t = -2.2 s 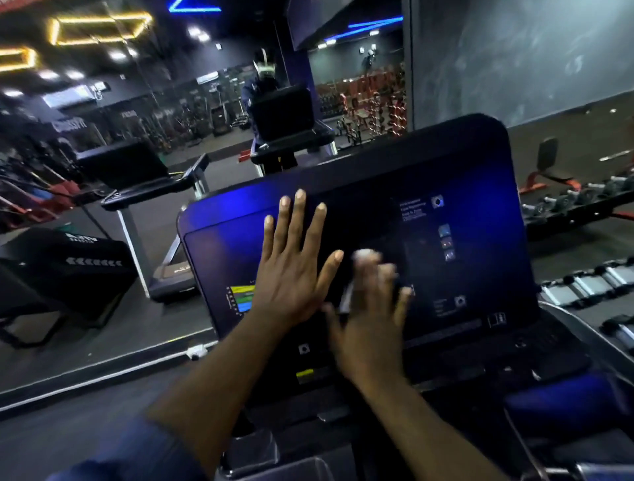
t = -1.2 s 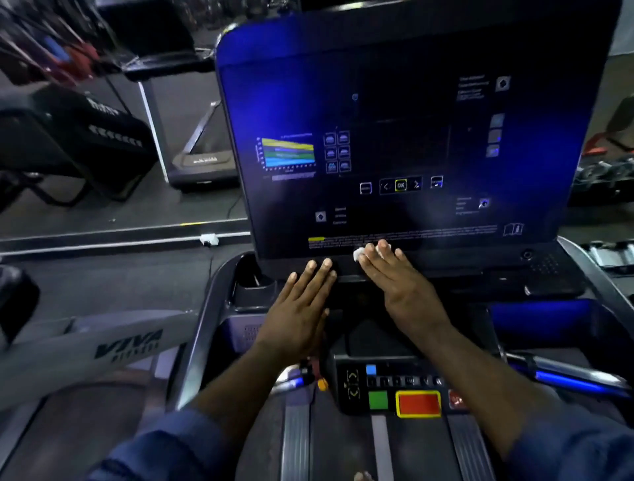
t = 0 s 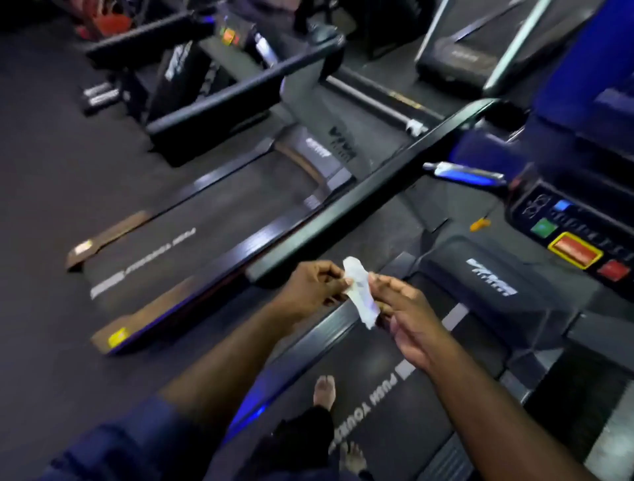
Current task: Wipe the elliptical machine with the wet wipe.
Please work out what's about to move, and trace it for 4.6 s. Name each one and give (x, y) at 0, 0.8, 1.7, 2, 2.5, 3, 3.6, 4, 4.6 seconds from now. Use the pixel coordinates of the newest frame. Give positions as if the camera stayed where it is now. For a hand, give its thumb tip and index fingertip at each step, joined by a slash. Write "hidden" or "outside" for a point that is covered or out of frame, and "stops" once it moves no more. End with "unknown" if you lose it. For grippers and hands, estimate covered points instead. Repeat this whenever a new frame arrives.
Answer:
white wet wipe: (361, 292) outside outside outside outside outside outside outside outside
left hand: (345, 287)/(340, 288) outside outside unknown
right hand: (361, 288)/(357, 285) outside outside outside outside outside outside outside outside

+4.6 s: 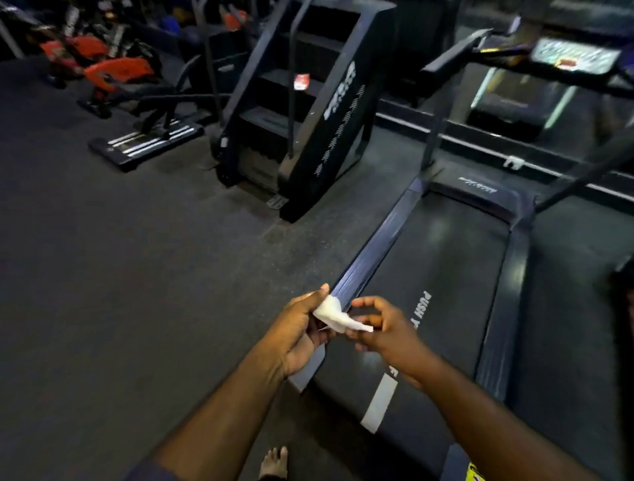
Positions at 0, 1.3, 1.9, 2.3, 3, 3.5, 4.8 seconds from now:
white wet wipe: (337, 316) (535, 183) (618, 54) (631, 21) outside outside outside
left hand: (330, 285)/(336, 297) (539, 183)/(531, 181) (601, 55)/(602, 59) (617, 19)/(624, 13) (624, 35)/(633, 31) outside outside
right hand: (349, 335)/(354, 306) (544, 180)/(555, 177) (619, 50)/outside (623, 29)/outside outside outside outside

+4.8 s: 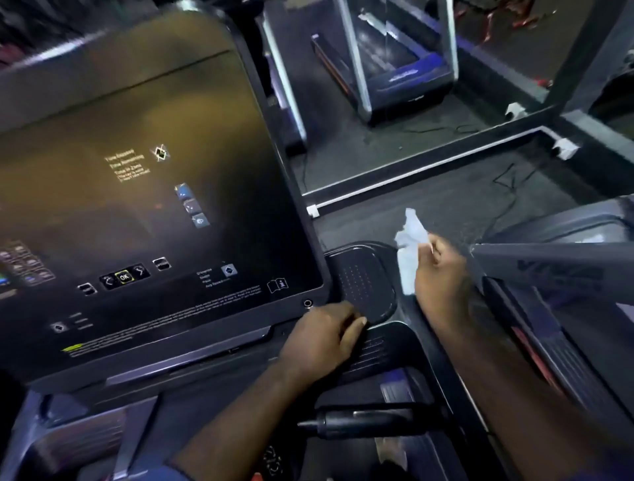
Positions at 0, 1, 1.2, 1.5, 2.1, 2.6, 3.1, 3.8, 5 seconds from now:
white wet wipe: (411, 250) (371, 301) (367, 270) (364, 309) (369, 312) (367, 306) (366, 284) (393, 283) (405, 291)
left hand: (362, 323)/(353, 331) (323, 365)/(311, 365) (327, 355)/(302, 368) (330, 354)/(305, 367) (330, 353)/(305, 364) (330, 354)/(307, 364) (345, 371)/(347, 350) (344, 391)/(369, 343) (417, 430)/(387, 378)
right hand: (415, 253)/(410, 242) (357, 333)/(335, 311) (346, 288)/(332, 269) (346, 341)/(331, 320) (355, 357)/(339, 324) (357, 337)/(343, 306) (346, 321)/(334, 298) (371, 313)/(393, 271) (410, 320)/(401, 292)

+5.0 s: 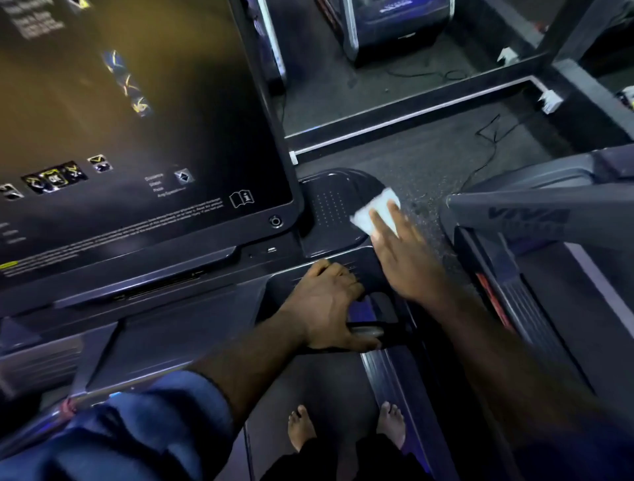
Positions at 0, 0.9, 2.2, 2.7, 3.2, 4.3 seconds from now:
white wet wipe: (377, 213) (415, 303) (417, 303) (399, 248) (381, 264) (300, 284)
left hand: (380, 344)/(355, 301) (383, 346)/(358, 304) (377, 352)/(370, 287) (381, 355)/(348, 317) (368, 359)/(333, 324) (223, 306)/(230, 300)
right hand: (380, 240)/(373, 217) (413, 327)/(406, 304) (403, 309)/(402, 276) (399, 276)/(392, 244) (389, 290)/(360, 260) (319, 307)/(288, 289)

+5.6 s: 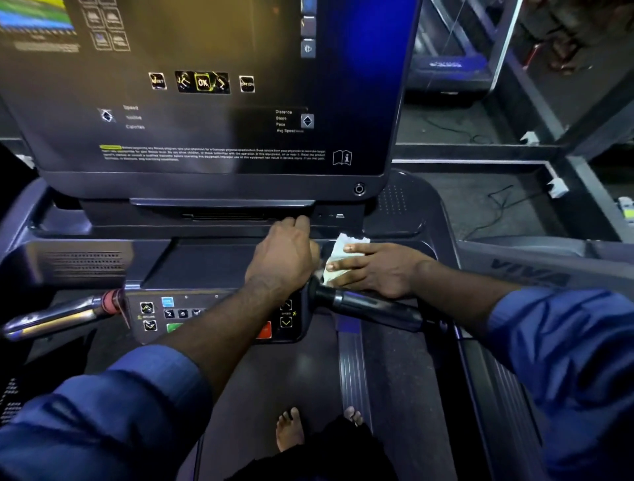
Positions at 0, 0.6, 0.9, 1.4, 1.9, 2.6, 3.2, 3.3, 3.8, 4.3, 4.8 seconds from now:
white wet wipe: (343, 258) (407, 260) (433, 273) (420, 305) (410, 310) (392, 304) (372, 296) (324, 309) (349, 298) (391, 328) (397, 295)
left hand: (312, 241)/(305, 238) (348, 271)/(323, 259) (353, 298)/(329, 271) (338, 317)/(337, 271) (341, 319)/(329, 279) (339, 319)/(332, 273) (348, 256)/(337, 264) (350, 268)/(336, 272) (348, 267)/(335, 272) (347, 267)/(333, 273) (346, 264)/(330, 271)
right hand: (365, 287)/(346, 286) (426, 290)/(405, 277) (433, 311)/(437, 313) (423, 330)/(412, 300) (421, 324)/(418, 320) (399, 330)/(400, 299) (347, 312)/(364, 287) (317, 322)/(329, 295) (350, 320)/(377, 303) (375, 315)/(378, 304) (455, 347)/(405, 293)

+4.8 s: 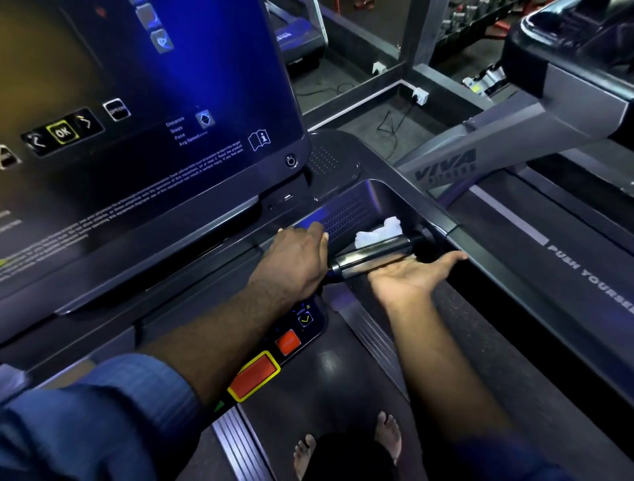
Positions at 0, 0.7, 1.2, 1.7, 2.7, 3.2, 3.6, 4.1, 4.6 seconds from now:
white wet wipe: (379, 235) (397, 238) (354, 245) (371, 239) (355, 251) (370, 240) (339, 251) (343, 254) (414, 227)
left hand: (324, 234)/(313, 250) (324, 231)/(312, 250) (324, 229)/(316, 248) (324, 231)/(314, 250) (325, 234)/(317, 253) (312, 235)/(302, 251) (287, 253)/(278, 269) (343, 212)/(334, 235) (410, 224)/(392, 231)
right hand: (451, 241)/(383, 230) (350, 262)/(375, 243) (323, 281)/(327, 264) (338, 273)/(348, 249) (349, 296)/(342, 254) (367, 273)/(362, 247) (336, 284)/(321, 259) (336, 303)/(319, 280) (413, 250)/(404, 231)

